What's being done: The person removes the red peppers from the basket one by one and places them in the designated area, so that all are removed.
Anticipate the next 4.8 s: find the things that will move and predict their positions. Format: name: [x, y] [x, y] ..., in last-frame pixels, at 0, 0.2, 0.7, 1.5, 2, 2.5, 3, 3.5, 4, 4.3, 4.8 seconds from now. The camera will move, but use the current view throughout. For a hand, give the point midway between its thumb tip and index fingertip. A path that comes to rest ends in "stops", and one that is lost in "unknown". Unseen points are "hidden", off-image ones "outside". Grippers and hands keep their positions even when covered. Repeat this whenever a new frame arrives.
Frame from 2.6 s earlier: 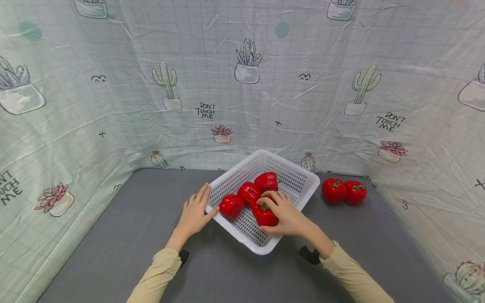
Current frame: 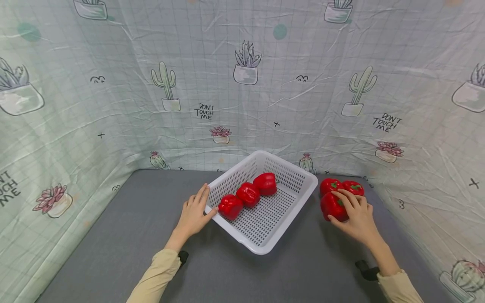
right hand: [332, 206] [332, 206] [332, 206] [333, 209] [335, 207] [335, 207] [334, 208] [334, 208] [332, 201] [325, 197] [310, 182]

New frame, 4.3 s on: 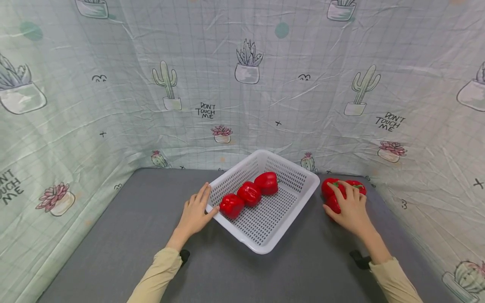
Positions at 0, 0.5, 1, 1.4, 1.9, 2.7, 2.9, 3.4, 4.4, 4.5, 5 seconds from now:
right hand: [327, 197] [312, 182] [293, 162] [275, 153] [264, 151] [261, 167] [261, 171] [263, 180] [263, 179] [263, 179] [260, 173]

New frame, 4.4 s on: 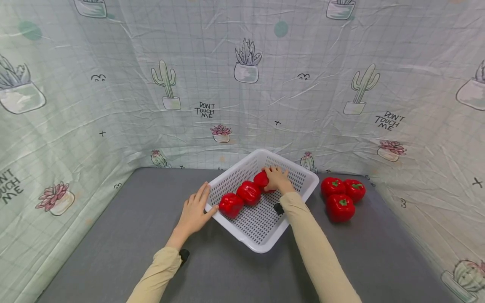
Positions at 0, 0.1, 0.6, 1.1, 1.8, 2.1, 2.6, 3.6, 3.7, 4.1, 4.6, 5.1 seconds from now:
red bell pepper: [264, 180] [264, 180] [262, 173] [261, 166] [266, 167] [268, 169] [277, 174] [301, 193] [305, 195] [318, 203] [341, 208] [365, 210]
right hand: [262, 179] [262, 178] [259, 172] [258, 165] [262, 165] [264, 168] [271, 174] [299, 194] [302, 195] [316, 202] [341, 208] [365, 208]

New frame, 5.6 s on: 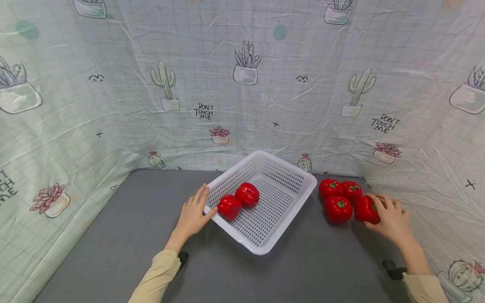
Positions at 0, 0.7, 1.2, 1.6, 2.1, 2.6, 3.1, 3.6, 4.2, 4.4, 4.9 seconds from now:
right hand: [366, 210] [361, 209] [358, 209] [356, 207] [356, 207] [357, 208] [357, 208] [353, 204] [334, 190] [327, 185] [300, 172]

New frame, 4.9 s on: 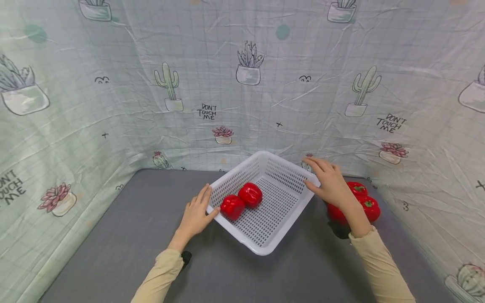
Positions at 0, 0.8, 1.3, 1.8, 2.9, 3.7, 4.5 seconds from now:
right hand: [303, 172] [258, 156] [243, 158] [241, 169] [239, 189] [238, 192] [238, 188]

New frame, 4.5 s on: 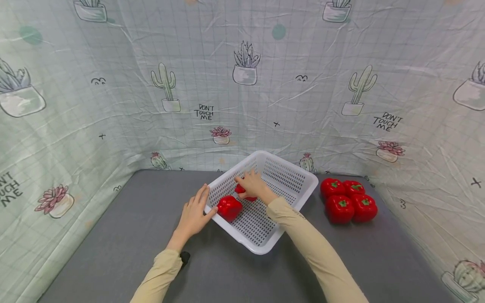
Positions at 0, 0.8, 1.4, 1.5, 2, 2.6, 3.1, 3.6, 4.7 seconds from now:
red bell pepper: [246, 191] [238, 183] [241, 181] [243, 182] [254, 185] [272, 198] [284, 206] [304, 216] [329, 224]
right hand: [235, 188] [230, 187] [234, 184] [236, 185] [249, 187] [266, 197] [279, 205] [299, 215] [325, 223]

